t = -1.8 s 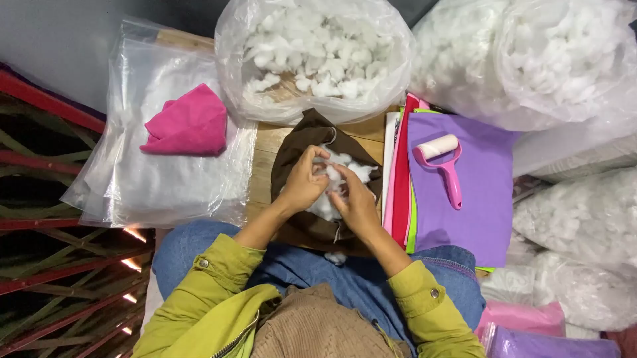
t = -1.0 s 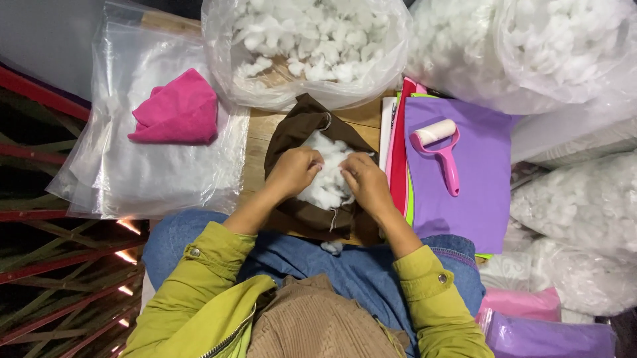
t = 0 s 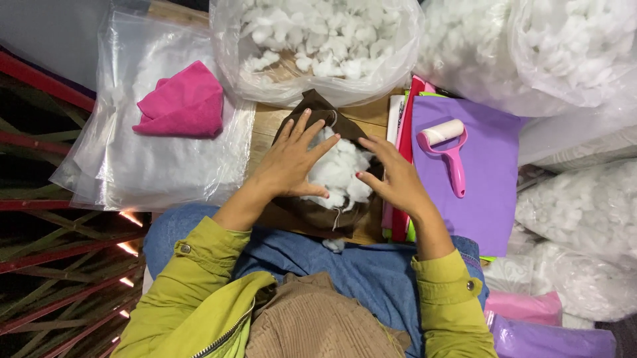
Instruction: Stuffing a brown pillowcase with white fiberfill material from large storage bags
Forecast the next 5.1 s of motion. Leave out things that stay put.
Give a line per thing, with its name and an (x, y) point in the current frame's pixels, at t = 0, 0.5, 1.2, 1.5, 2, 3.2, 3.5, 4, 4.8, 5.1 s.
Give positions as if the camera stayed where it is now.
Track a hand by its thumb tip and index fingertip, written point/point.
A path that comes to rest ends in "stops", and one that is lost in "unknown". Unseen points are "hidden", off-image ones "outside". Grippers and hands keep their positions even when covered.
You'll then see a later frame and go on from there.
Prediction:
brown pillowcase: (326, 165) (326, 166) (322, 155) (322, 155) (322, 155) (327, 169) (328, 168) (326, 168) (323, 166) (314, 161)
handful of white fiberfill: hidden hidden hidden hidden (312, 31) (338, 165) (343, 167) hidden hidden hidden
left hand: (322, 194)/(335, 136) (317, 213)/(335, 153) (317, 127)/(321, 84) (282, 48)/outside (293, 41)/(296, 32) (318, 164)/(330, 160) (324, 157)/(332, 136) (328, 175)/(335, 146) (343, 203)/(345, 147) (320, 180)/(334, 145)
right hand: (359, 178)/(360, 141) (348, 194)/(343, 183) (347, 131)/(348, 108) (301, 39)/outside (318, 47)/(326, 37) (354, 183)/(351, 160) (374, 169)/(373, 141) (332, 176)/(340, 144) (356, 193)/(358, 145) (337, 185)/(343, 145)

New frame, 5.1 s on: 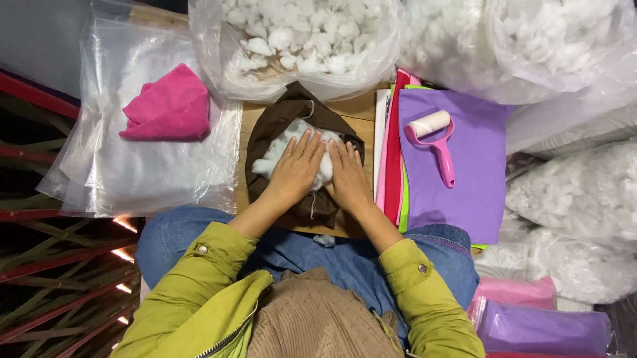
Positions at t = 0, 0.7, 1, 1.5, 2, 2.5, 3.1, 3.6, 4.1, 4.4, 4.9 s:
brown pillowcase: (305, 159) (313, 163) (316, 164) (313, 161) (316, 162) (335, 152) (330, 162) (326, 161) (329, 162) (330, 161) (337, 149)
left hand: (312, 177)/(323, 142) (289, 175)/(302, 151) (290, 168)/(291, 174) (299, 148)/(305, 141) (274, 159)/(264, 160) (279, 117)/(283, 131) (290, 126)/(285, 141) (285, 138)/(272, 120) (284, 128)/(272, 111) (286, 180)/(276, 159) (279, 129)/(282, 119)
right hand: (329, 182)/(332, 141) (338, 169)/(337, 144) (310, 185)/(312, 149) (348, 159)/(340, 141) (363, 166)/(369, 155) (405, 143)/(403, 153) (383, 149)/(384, 162) (378, 148)/(388, 143) (386, 137)/(389, 119) (381, 157)/(381, 152) (397, 159)/(405, 173)

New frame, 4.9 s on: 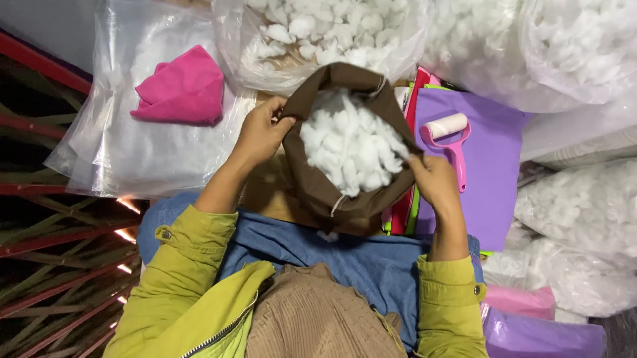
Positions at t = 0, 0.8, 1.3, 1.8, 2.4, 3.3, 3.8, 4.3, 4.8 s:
brown pillowcase: (348, 144) (346, 150) (355, 125) (349, 130) (333, 139) (353, 143) (340, 148) (332, 154) (326, 147)
left hand: (291, 121)/(295, 110) (311, 152)/(289, 120) (284, 109)/(277, 67) (271, 109)/(272, 82) (284, 129)/(255, 104) (304, 147)/(305, 151) (309, 124)/(316, 121) (258, 152)/(272, 139) (299, 96)/(300, 81)
right hand: (410, 159)/(416, 173) (403, 171)/(414, 160) (432, 134)/(437, 119) (441, 148)/(438, 153) (389, 156)/(404, 137) (418, 140)/(417, 137) (380, 190)/(405, 142) (389, 156)/(394, 127) (373, 125)/(374, 98)

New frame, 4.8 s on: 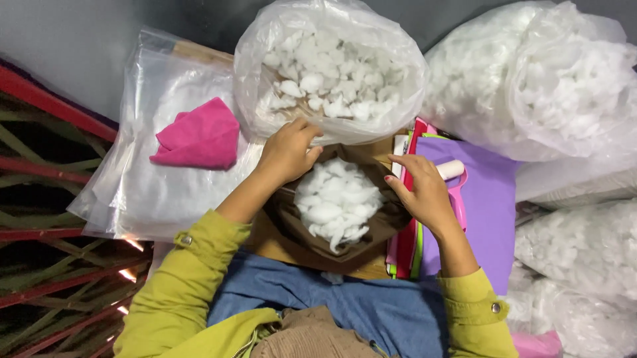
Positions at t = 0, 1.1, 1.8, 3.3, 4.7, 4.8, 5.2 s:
handful of white fiberfill: hidden (347, 83) (384, 91) (360, 197) hidden hidden hidden
left hand: (317, 150)/(318, 136) (335, 86)/(339, 82) (346, 116)/(358, 110) (357, 225)/(364, 185) (335, 210)/(340, 178) (340, 213)/(345, 175) (343, 230)/(355, 194)
right hand: (387, 181)/(389, 156) (364, 105)/(358, 79) (425, 129)/(410, 94) (371, 215)/(377, 190) (349, 218)/(353, 183) (357, 214)/(357, 184) (370, 218)/(366, 210)

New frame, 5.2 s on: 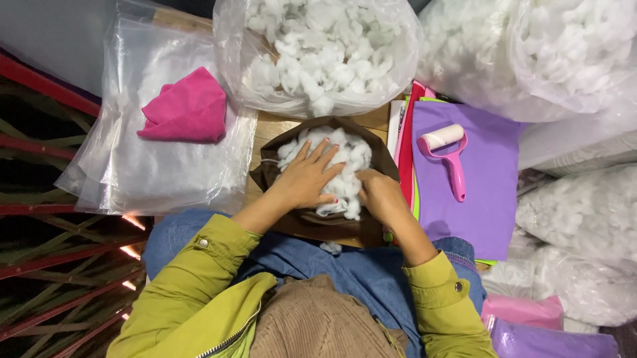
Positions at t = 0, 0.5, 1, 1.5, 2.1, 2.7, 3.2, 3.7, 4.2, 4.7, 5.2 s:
brown pillowcase: (324, 176) (326, 175) (334, 161) (344, 149) (337, 148) (344, 136) (350, 149) (346, 165) (345, 143) (346, 142) (348, 138)
left hand: (332, 201)/(342, 165) (293, 131)/(289, 121) (272, 134)/(267, 145) (286, 119)/(279, 135) (280, 114)/(271, 123) (295, 141)/(283, 159) (302, 161)/(291, 178) (308, 121)/(298, 114) (293, 106)/(294, 125) (286, 114)/(293, 102) (288, 128)/(289, 97)
right hand: (358, 188)/(355, 180) (369, 170)/(364, 144) (411, 163)/(409, 172) (428, 156)/(427, 168) (414, 165)/(418, 173) (418, 143)/(418, 151) (419, 152)/(417, 159) (390, 195)/(402, 195) (422, 142)/(400, 131) (414, 163)/(423, 130) (458, 161)/(440, 121)

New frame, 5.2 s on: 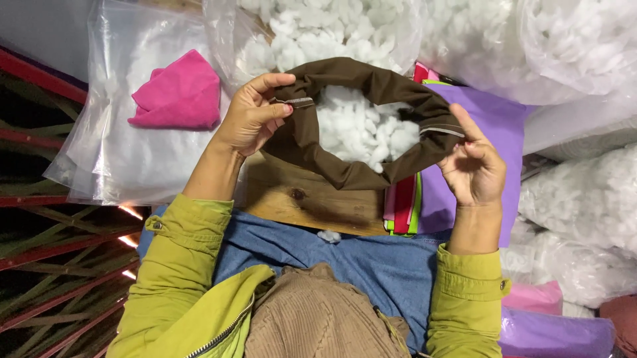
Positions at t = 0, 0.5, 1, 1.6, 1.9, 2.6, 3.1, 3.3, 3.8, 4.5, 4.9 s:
brown pillowcase: (360, 127) (360, 134) (366, 118) (325, 151) (326, 154) (300, 139) (321, 158) (317, 162) (318, 159) (321, 149) (324, 145)
left hand: (289, 113)/(290, 79) (255, 101)/(266, 66) (250, 96)/(258, 82) (261, 201)/(259, 192) (324, 165)/(320, 147) (300, 166)/(290, 138) (303, 156)/(289, 138) (314, 137)/(308, 129) (325, 124)/(322, 107) (293, 130)/(286, 115) (308, 151)/(302, 137)
right hand: (471, 152)/(453, 107) (476, 142)/(474, 117) (492, 153)/(493, 130) (391, 205)/(383, 184) (332, 170)/(336, 145) (347, 175)/(353, 147) (342, 151)/(350, 139) (345, 139)/(347, 125) (339, 116)/(344, 97) (356, 135)/(361, 119) (360, 156)/(364, 147)

